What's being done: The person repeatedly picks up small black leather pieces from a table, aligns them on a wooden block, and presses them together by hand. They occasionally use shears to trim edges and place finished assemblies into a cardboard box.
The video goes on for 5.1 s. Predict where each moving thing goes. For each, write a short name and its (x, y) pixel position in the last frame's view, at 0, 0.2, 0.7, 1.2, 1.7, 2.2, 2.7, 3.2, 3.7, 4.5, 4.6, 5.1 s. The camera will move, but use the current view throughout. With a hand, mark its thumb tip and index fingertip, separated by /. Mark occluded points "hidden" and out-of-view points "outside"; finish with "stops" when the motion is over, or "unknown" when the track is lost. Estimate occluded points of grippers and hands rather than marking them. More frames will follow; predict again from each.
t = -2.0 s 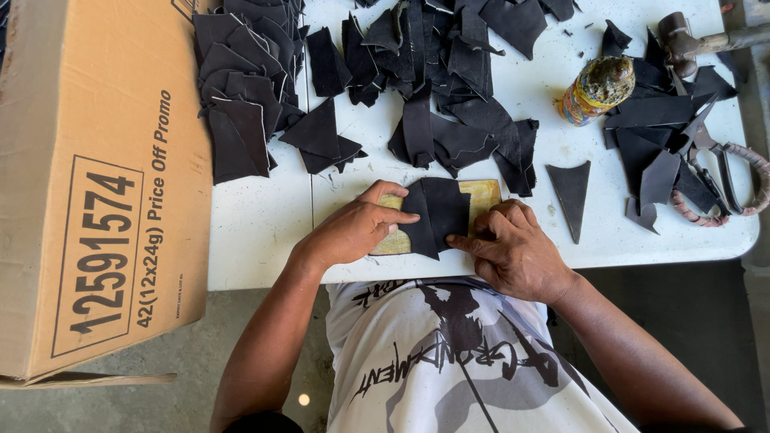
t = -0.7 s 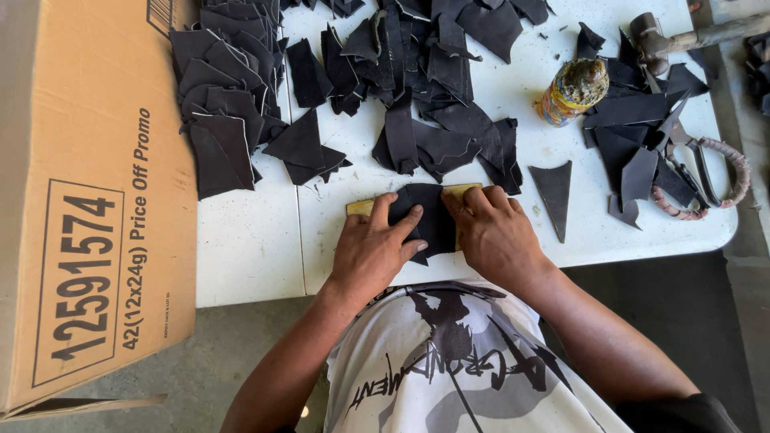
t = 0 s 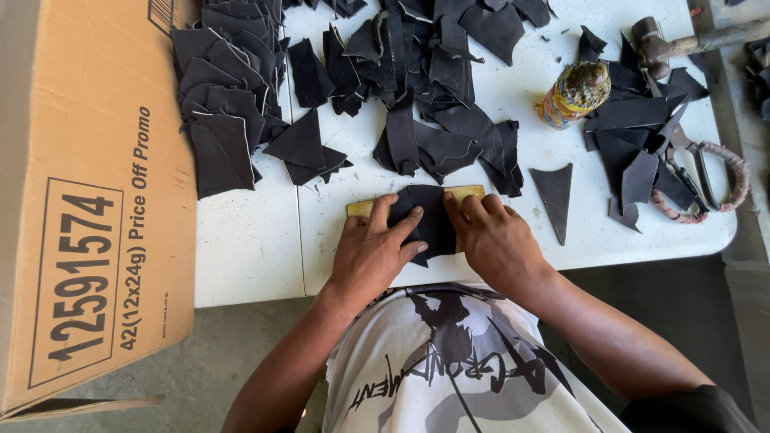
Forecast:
left hand: (425, 251)/(416, 213) (425, 250)/(415, 211) (423, 250)/(415, 212) (423, 249)/(415, 212) (424, 249)/(414, 212) (422, 250)/(417, 213) (417, 247)/(417, 211) (417, 246)/(411, 204) (411, 224)/(401, 199) (389, 220)/(376, 191) (389, 220)/(377, 195) (386, 217)/(388, 205)
right hand: (470, 231)/(450, 193) (473, 256)/(448, 216) (463, 228)/(447, 179) (463, 274)/(445, 231) (462, 297)/(434, 258) (476, 267)/(449, 230) (481, 292)/(450, 247) (469, 301)/(448, 246) (488, 280)/(452, 253) (454, 264)/(442, 235) stops

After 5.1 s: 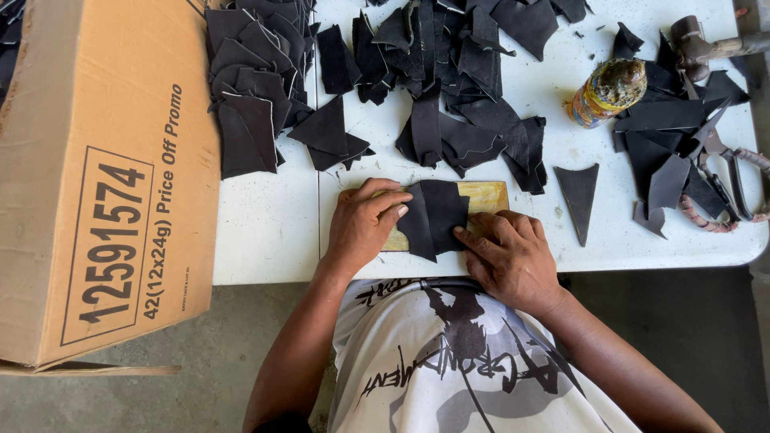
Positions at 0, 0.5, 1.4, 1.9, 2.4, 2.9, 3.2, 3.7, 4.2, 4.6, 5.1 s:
left hand: (404, 210)/(407, 198) (405, 214)/(406, 194) (424, 241)/(410, 200) (425, 241)/(404, 182) (424, 243)/(404, 181) (425, 246)/(401, 181) (425, 244)/(396, 175) (425, 244)/(395, 175) (426, 244)/(394, 176) (425, 243)/(401, 186) (432, 220)/(419, 182)
right hand: (468, 257)/(457, 231) (471, 240)/(462, 218) (493, 246)/(472, 230) (454, 218)/(453, 188) (460, 222)/(468, 171) (462, 229)/(467, 174) (456, 223)/(454, 157) (456, 226)/(452, 152) (457, 225)/(452, 152) (463, 218)/(453, 178) (456, 218)/(452, 169)

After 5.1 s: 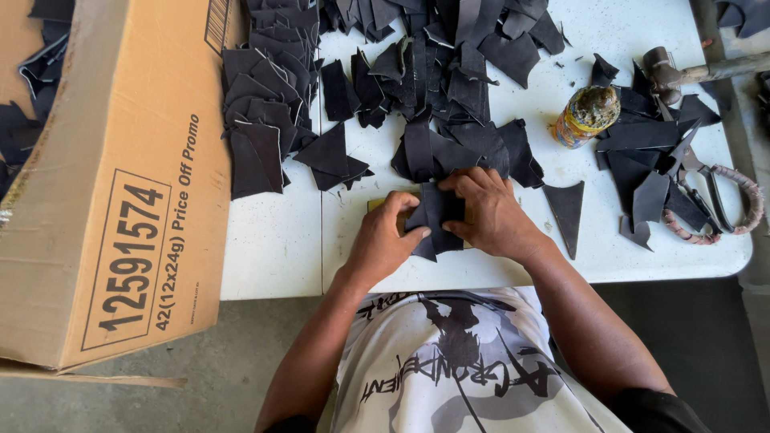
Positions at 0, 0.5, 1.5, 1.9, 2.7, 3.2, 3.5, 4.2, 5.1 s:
joined black leather panel: (436, 220) (447, 220) (453, 227) (452, 227) (445, 230) (445, 214) (445, 217) (454, 210) (454, 189)
left hand: (428, 233)/(414, 198) (438, 212)/(443, 194) (441, 203)/(441, 188) (442, 202)/(440, 189) (442, 198)/(447, 191) (431, 220)/(435, 199) (437, 218)/(437, 203) (437, 227)/(427, 182) (439, 227)/(422, 175)
right hand: (450, 231)/(445, 186) (460, 212)/(458, 192) (463, 202)/(459, 200) (462, 203)/(459, 200) (449, 201)/(456, 200) (448, 216)/(447, 198) (448, 216)/(452, 204) (459, 221)/(466, 187) (462, 231)/(456, 192)

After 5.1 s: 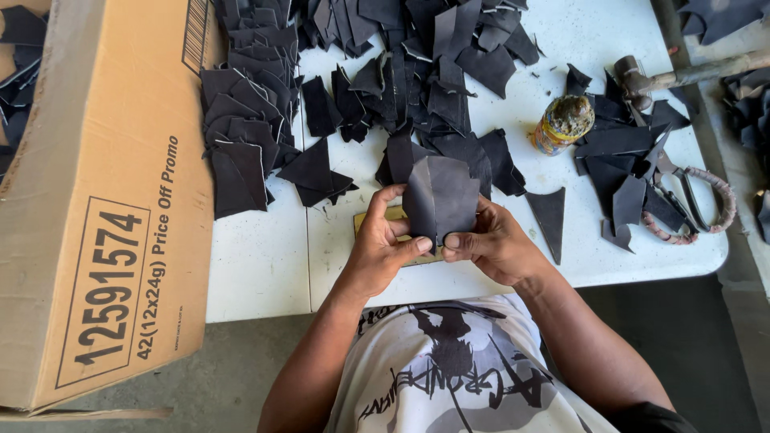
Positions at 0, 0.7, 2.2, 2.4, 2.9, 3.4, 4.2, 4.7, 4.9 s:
joined black leather panel: (440, 200) (448, 198) (412, 190) (412, 185) (397, 156) (392, 140) (392, 142) (395, 144) (414, 156)
shears with wrapped handles: (677, 182) (677, 182) outside (709, 191) (476, 221) (454, 218) (449, 223) (448, 219) (461, 209)
left hand: (427, 239)/(408, 186) (438, 232)/(423, 195) (394, 195)/(376, 151) (393, 190)/(375, 145) (380, 170)/(354, 130) (379, 160)/(383, 129) (394, 168)/(384, 130) (401, 174)/(392, 132) (416, 181)/(411, 140)
right hand: (450, 242)/(443, 201) (444, 232)/(446, 212) (727, 211)/(743, 232) (640, 218)/(650, 220) (454, 227)/(458, 241) (437, 229)/(450, 235) (434, 234)/(445, 232) (438, 233)/(441, 238) (441, 217)/(445, 229)

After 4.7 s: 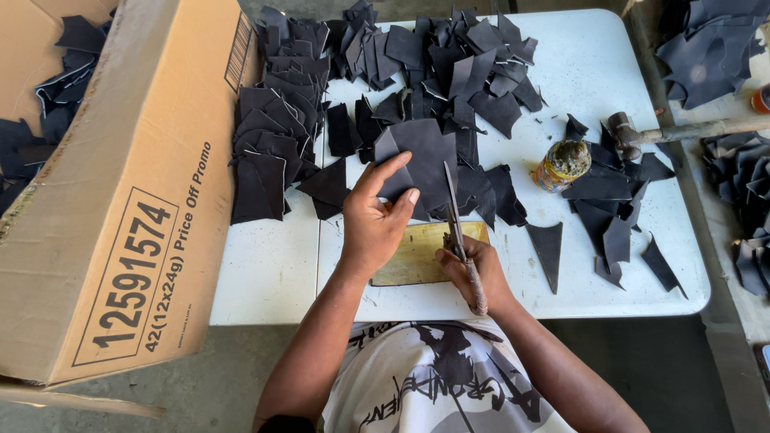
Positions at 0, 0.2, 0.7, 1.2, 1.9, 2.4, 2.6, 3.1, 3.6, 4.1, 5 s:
joined black leather panel: (416, 167) (433, 179) (524, 191) (495, 206) (432, 243) (429, 246) (430, 244) (427, 245) (262, 190) stops
shears with wrapped handles: (458, 238) (471, 231) (552, 227) (743, 196) (647, 218) stops
triangular black leather piece: (327, 184) (327, 184) (327, 184) (327, 184) (327, 184) (327, 184) (327, 184) (327, 184) (327, 184) (327, 184) (341, 206)
left hand: (418, 195)/(415, 157) (432, 202)/(431, 165) (511, 216)/(520, 175) (476, 214)/(488, 192) (422, 254)/(429, 228) (418, 256)/(392, 204) (418, 255)/(390, 211) (419, 254)/(413, 220) (247, 186)/(237, 168) (290, 200)/(281, 185) (333, 203)/(331, 199)
right hand: (443, 255)/(445, 260) (446, 241)/(449, 253) (510, 235)/(505, 239) (669, 221)/(659, 233) (627, 253)/(651, 256) (630, 253)/(662, 242) (659, 256)/(691, 242) (535, 262)/(533, 256) (506, 274)/(501, 270) (502, 273)/(497, 267) (380, 260)/(376, 217)

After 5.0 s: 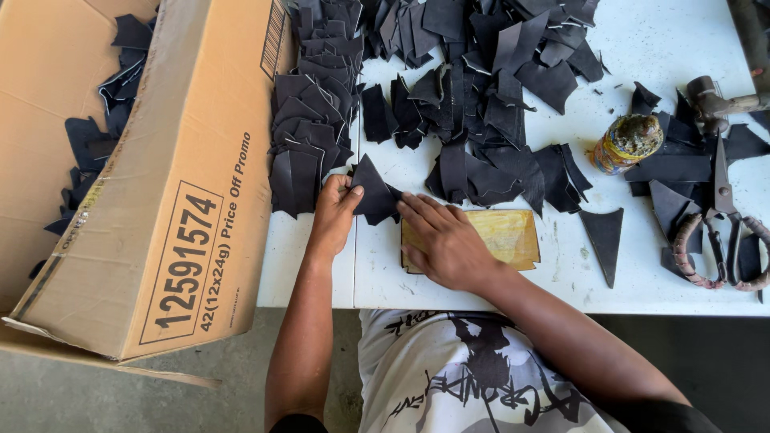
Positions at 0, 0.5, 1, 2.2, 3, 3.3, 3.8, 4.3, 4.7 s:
yellowish wooden block: (469, 242) (469, 242) (471, 242) (461, 236) (449, 238) (421, 239) (455, 234) stops
triangular black leather piece: (369, 189) (409, 230) (446, 248) (442, 247) (431, 252) (407, 253) (435, 244) stops
tapered black leather piece with concave end: (603, 238) (603, 238) (603, 238) (603, 238) (603, 238) (603, 238) (588, 239) (496, 226) (463, 221)
left hand: (361, 186)/(359, 183) (395, 226)/(392, 218) (437, 236)/(421, 211) (430, 242)/(418, 212) (417, 244)/(404, 222) (395, 245)/(384, 224) (423, 237)/(414, 217) stops
right hand: (407, 249)/(403, 204) (439, 250)/(431, 221) (492, 284)/(502, 205) (493, 270)/(501, 214) (491, 293)/(485, 279) (540, 277)/(540, 276) (587, 258)/(605, 228) (511, 226)/(511, 220) (478, 217)/(481, 202)

